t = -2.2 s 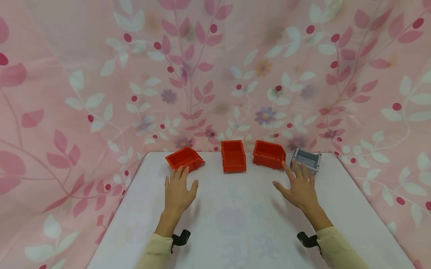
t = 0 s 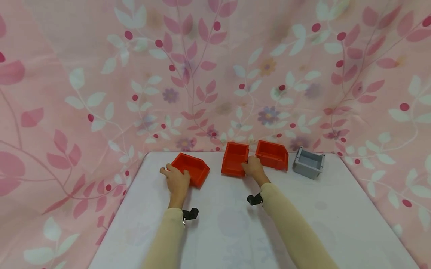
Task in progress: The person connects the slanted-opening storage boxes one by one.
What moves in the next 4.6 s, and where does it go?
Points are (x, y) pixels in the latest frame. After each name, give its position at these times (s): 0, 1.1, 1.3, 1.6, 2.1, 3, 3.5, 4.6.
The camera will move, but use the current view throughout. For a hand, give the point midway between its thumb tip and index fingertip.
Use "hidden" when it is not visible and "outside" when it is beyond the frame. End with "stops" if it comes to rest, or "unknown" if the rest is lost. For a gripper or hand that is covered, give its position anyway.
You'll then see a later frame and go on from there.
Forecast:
red storage box: (191, 169) (205, 194) (209, 201) (213, 209) (215, 210) (215, 210) (216, 209) (219, 214)
red storage box: (235, 159) (245, 173) (244, 181) (244, 190) (246, 198) (245, 199) (244, 201) (252, 205)
left hand: (175, 169) (187, 185) (192, 190) (197, 197) (199, 197) (200, 195) (202, 195) (207, 198)
right hand: (243, 166) (257, 177) (257, 185) (257, 194) (259, 202) (258, 204) (246, 188) (218, 185)

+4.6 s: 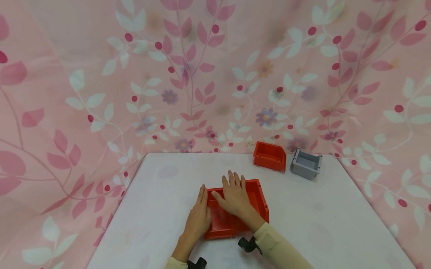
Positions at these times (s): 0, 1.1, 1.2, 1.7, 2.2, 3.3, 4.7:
red storage box: (269, 156) (269, 156) (269, 156) (269, 156) (269, 156) (269, 155) (269, 167)
right hand: (217, 185) (217, 191) (217, 191) (223, 189) (242, 177) (273, 160) (278, 163)

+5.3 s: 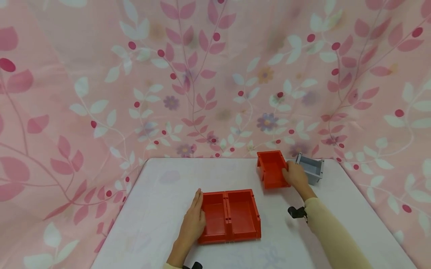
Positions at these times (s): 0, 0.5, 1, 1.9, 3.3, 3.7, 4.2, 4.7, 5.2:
red storage box: (273, 170) (275, 169) (276, 178) (275, 198) (271, 208) stops
right hand: (284, 169) (286, 169) (289, 177) (287, 198) (284, 207) stops

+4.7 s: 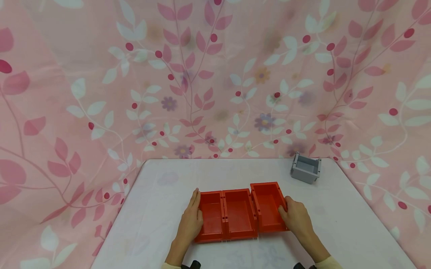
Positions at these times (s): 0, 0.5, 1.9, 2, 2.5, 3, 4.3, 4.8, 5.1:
gray storage box: (306, 168) (306, 168) (306, 168) (306, 168) (306, 168) (306, 168) (304, 168) (310, 177) (308, 183)
right hand: (282, 208) (282, 208) (239, 189) (239, 189) (239, 191) (238, 192) (297, 165) (302, 170) (306, 172)

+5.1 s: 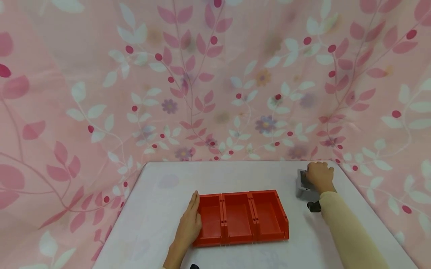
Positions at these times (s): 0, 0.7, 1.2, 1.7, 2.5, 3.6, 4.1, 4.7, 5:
gray storage box: (310, 186) (310, 192) (309, 186) (305, 191) (299, 201) (296, 207) (295, 207) (295, 208) (298, 206)
right hand: (308, 174) (318, 184) (321, 179) (317, 180) (309, 190) (305, 195) (306, 199) (286, 185) (265, 182)

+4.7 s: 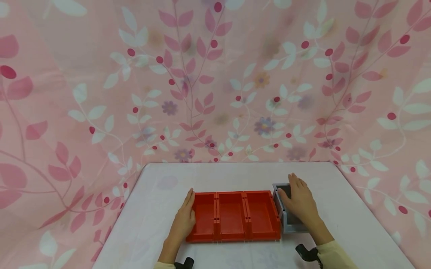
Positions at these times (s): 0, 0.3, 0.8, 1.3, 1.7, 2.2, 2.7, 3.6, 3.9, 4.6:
right hand: (284, 185) (264, 183) (264, 186) (263, 186) (263, 187) stops

